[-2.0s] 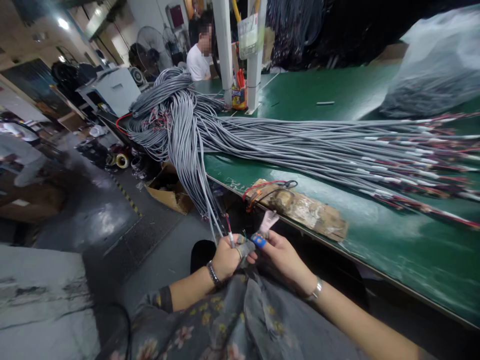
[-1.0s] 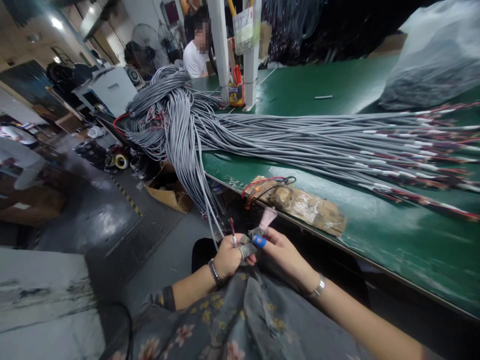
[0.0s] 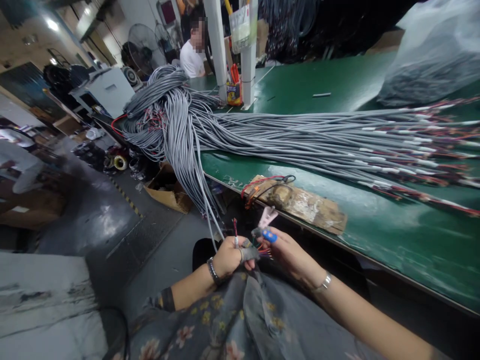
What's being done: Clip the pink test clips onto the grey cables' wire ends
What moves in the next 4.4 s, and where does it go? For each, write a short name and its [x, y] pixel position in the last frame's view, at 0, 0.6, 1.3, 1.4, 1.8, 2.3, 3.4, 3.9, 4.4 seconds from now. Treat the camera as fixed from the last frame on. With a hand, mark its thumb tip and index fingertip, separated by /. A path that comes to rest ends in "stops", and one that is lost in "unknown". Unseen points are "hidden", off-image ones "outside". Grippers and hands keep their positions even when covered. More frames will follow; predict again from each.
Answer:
grey cables with coloured wire ends: [226, 239] [225, 236] [226, 224] [226, 223] [227, 224] [226, 230] stops
left hand: [266, 250]/[255, 258] [262, 247]/[252, 255] [257, 235]/[252, 240] [258, 235]/[253, 241] [260, 237]/[255, 242] [261, 239]/[255, 248] [263, 239]/[256, 248] [266, 234]/[257, 243] [262, 238]/[255, 246]
right hand: [261, 232]/[259, 239] [275, 218]/[272, 230] [273, 210]/[266, 224] [274, 210]/[263, 222] [274, 208]/[259, 215] [272, 214]/[261, 219] [273, 211]/[261, 218] [274, 211]/[258, 216] [275, 207]/[259, 216]

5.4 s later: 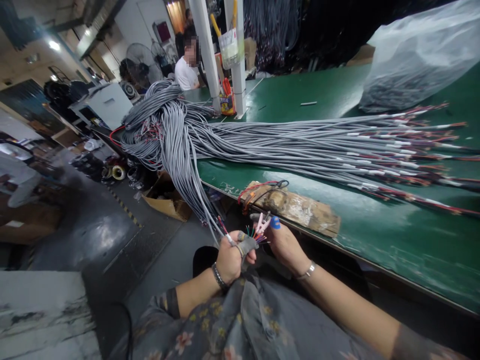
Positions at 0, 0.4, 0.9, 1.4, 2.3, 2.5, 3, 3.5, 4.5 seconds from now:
left hand: [258, 237]/[253, 246] [260, 239]/[253, 248] [264, 251]/[253, 259] [259, 248]/[253, 259] [252, 238]/[248, 249] [251, 237]/[249, 249] [250, 238]/[248, 251] [253, 242]/[250, 254] [252, 243]/[247, 253]
right hand: [273, 217]/[257, 229] [273, 213]/[256, 220] [254, 244]/[255, 249] [254, 243]/[256, 247] [255, 241]/[260, 248] [255, 242]/[259, 247] [259, 240]/[258, 246] [253, 245]/[256, 248] [261, 238]/[258, 245]

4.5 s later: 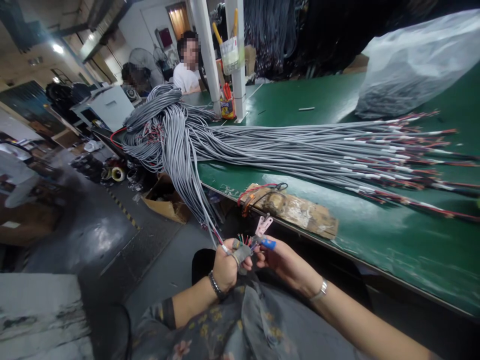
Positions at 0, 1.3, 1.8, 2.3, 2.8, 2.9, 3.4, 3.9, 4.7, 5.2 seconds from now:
left hand: [252, 245]/[247, 255] [258, 240]/[250, 248] [262, 241]/[252, 251] [257, 239]/[251, 249] [258, 238]/[251, 248] [258, 238]/[250, 248] [257, 240]/[249, 249] [257, 240]/[252, 249] stops
right hand: [261, 240]/[258, 247] [271, 216]/[258, 227] [270, 217]/[258, 228] [267, 220]/[258, 227] [271, 220]/[264, 233] [271, 219]/[260, 230] [270, 215]/[255, 222] [266, 220]/[258, 225] unknown

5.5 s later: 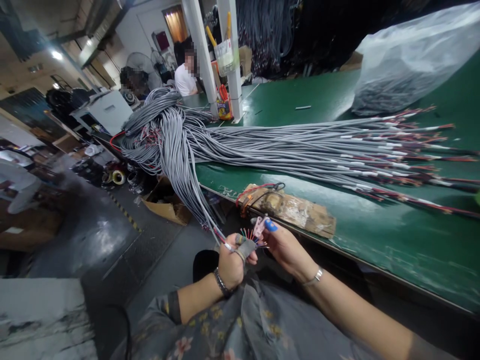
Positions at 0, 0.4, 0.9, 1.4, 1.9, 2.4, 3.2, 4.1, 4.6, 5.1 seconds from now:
left hand: [254, 238]/[250, 247] [256, 238]/[251, 248] [251, 238]/[246, 246] [251, 236]/[246, 244] [252, 237]/[247, 246] [255, 247]/[250, 256] [265, 255]/[259, 261] [249, 244]/[248, 252] [253, 240]/[250, 247] [256, 241]/[254, 248]
right hand: [266, 220]/[258, 230] [266, 218]/[255, 222] [264, 219]/[256, 225] [268, 219]/[256, 229] [267, 216]/[254, 220] [256, 243]/[258, 248] [254, 246]/[256, 251] [249, 242]/[254, 248] [272, 220]/[260, 230] [270, 218]/[258, 231]

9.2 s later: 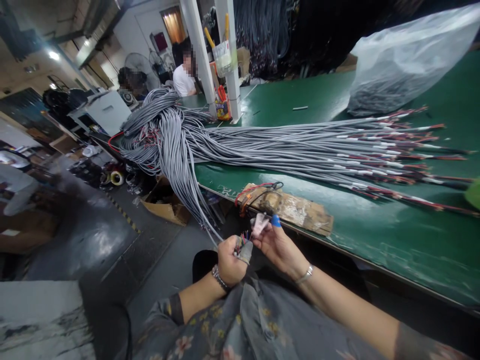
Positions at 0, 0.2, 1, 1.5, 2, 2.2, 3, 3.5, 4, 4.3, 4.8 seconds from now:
grey cables with coloured wire ends: [222, 243] [221, 244] [230, 260] [227, 257] [227, 254] [222, 250] stops
left hand: [251, 242]/[247, 253] [247, 242]/[245, 253] [258, 269]/[265, 266] [271, 263]/[267, 260] [270, 259]/[262, 264] [258, 246]/[256, 256] [260, 253]/[256, 262] [254, 247]/[250, 254] [257, 250]/[254, 257] [255, 247]/[252, 254] [255, 247]/[253, 256]
right hand: [270, 214]/[256, 221] [272, 217]/[259, 226] [269, 269]/[266, 260] [262, 253]/[263, 252] [258, 249]/[263, 251] [258, 249]/[262, 253] [249, 249]/[255, 251] [251, 245]/[254, 247] [248, 243]/[254, 249] [250, 238]/[256, 246] [251, 244]/[252, 246]

